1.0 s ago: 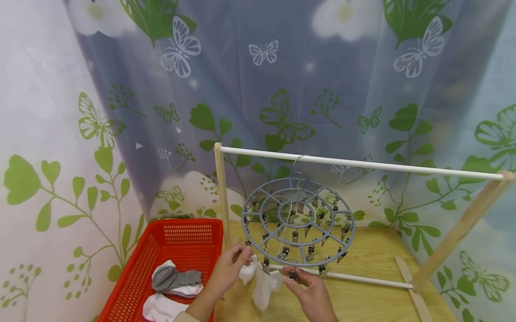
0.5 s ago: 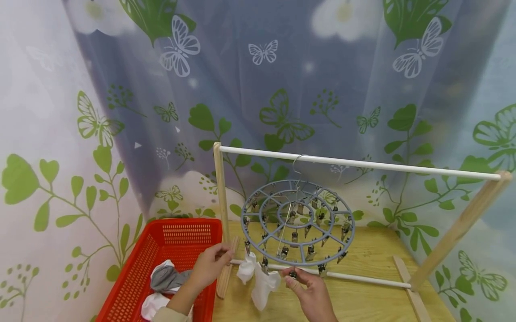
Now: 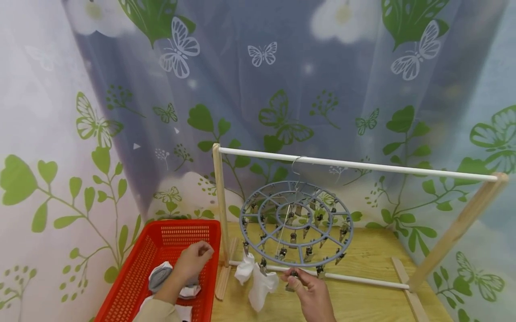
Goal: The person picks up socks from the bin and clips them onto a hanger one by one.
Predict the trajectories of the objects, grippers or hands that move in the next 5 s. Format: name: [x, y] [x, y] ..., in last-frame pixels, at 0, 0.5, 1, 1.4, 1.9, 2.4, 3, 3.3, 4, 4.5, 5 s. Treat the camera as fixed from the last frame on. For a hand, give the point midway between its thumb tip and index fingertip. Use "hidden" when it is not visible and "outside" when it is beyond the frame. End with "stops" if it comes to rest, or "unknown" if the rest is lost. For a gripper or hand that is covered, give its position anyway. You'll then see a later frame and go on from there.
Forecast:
white sock: [181, 313] [181, 313] [181, 313] [181, 313] [191, 312] [185, 314] [184, 313] [187, 312] [193, 310] [197, 296] [211, 286]
left hand: [216, 247] [203, 269] [204, 295] [205, 299] [206, 297] [192, 307] [189, 301] unknown
right hand: [285, 267] [287, 268] [287, 269] [288, 269] [289, 269] [289, 269] [291, 271] [291, 270] [291, 271] [293, 272] [295, 269]

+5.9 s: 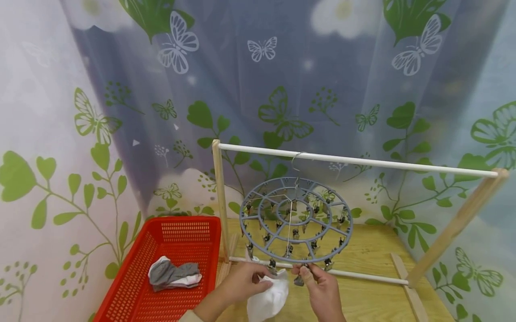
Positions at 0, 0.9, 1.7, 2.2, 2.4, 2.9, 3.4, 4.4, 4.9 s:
white sock: [267, 300] [287, 304] [291, 301] [285, 298] [288, 292] [267, 286] stops
left hand: [273, 276] [292, 279] [293, 274] [288, 271] [286, 264] [276, 251] [268, 247] [256, 237] [255, 237]
right hand: [296, 259] [296, 260] [296, 259] [304, 258] [308, 259] [318, 263] [308, 262] [284, 263] [278, 260]

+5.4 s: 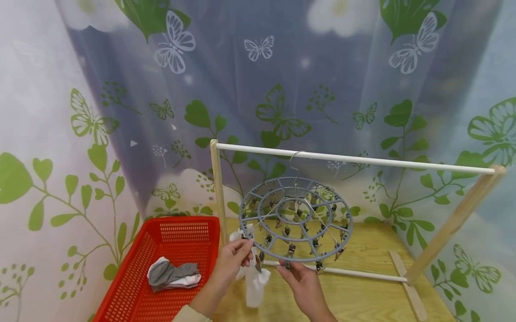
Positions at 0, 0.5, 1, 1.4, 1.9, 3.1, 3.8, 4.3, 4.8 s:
gray sock: [173, 272] [173, 272] [173, 272] [173, 272] [173, 272] [191, 270] [189, 268] [186, 266] [186, 255]
left hand: [255, 239] [237, 238] [212, 237] [206, 239] [197, 245] [193, 266] unknown
right hand: [277, 258] [278, 258] [282, 258] [286, 259] [290, 258] stops

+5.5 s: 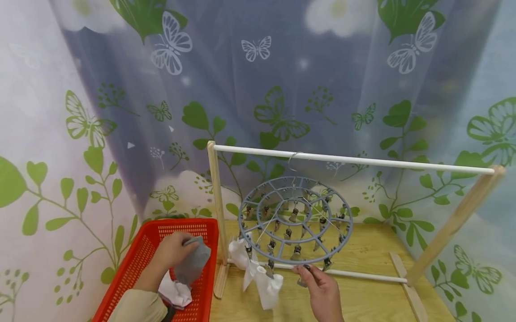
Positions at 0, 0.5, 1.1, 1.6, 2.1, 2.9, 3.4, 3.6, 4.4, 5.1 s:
gray sock: [192, 261] [210, 276] [242, 296] [285, 309] [296, 308] [301, 303] [299, 301] [296, 302] [271, 292] [271, 290]
left hand: [199, 244] [227, 253] [255, 269] [287, 288] [295, 285] [293, 275] [291, 274] [288, 273] [268, 265] [263, 258]
right hand: [296, 259] [294, 259] [296, 259] [297, 258] [299, 259] [300, 260] [296, 260] [296, 258] [301, 273] [301, 264]

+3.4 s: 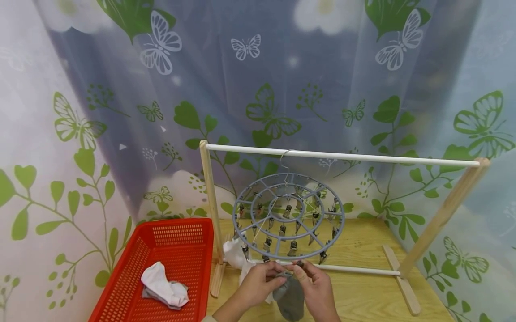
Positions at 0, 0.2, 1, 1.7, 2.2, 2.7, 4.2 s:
gray sock: [290, 296] [288, 296] [262, 287] stops
left hand: [285, 270] [283, 270] [263, 262] [258, 256] [255, 249] [250, 246] [234, 244]
right hand: [290, 256] [290, 255] [295, 269] [295, 260] [292, 259] [289, 260] [279, 265]

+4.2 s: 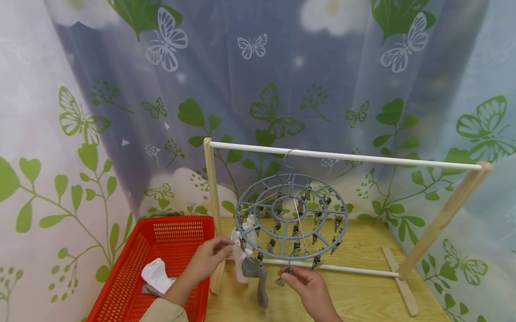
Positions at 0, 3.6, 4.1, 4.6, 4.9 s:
white sock: [158, 277] [183, 284] [178, 288] [185, 297] [189, 294]
left hand: [235, 242] [182, 249] [195, 252] [198, 268] [195, 285]

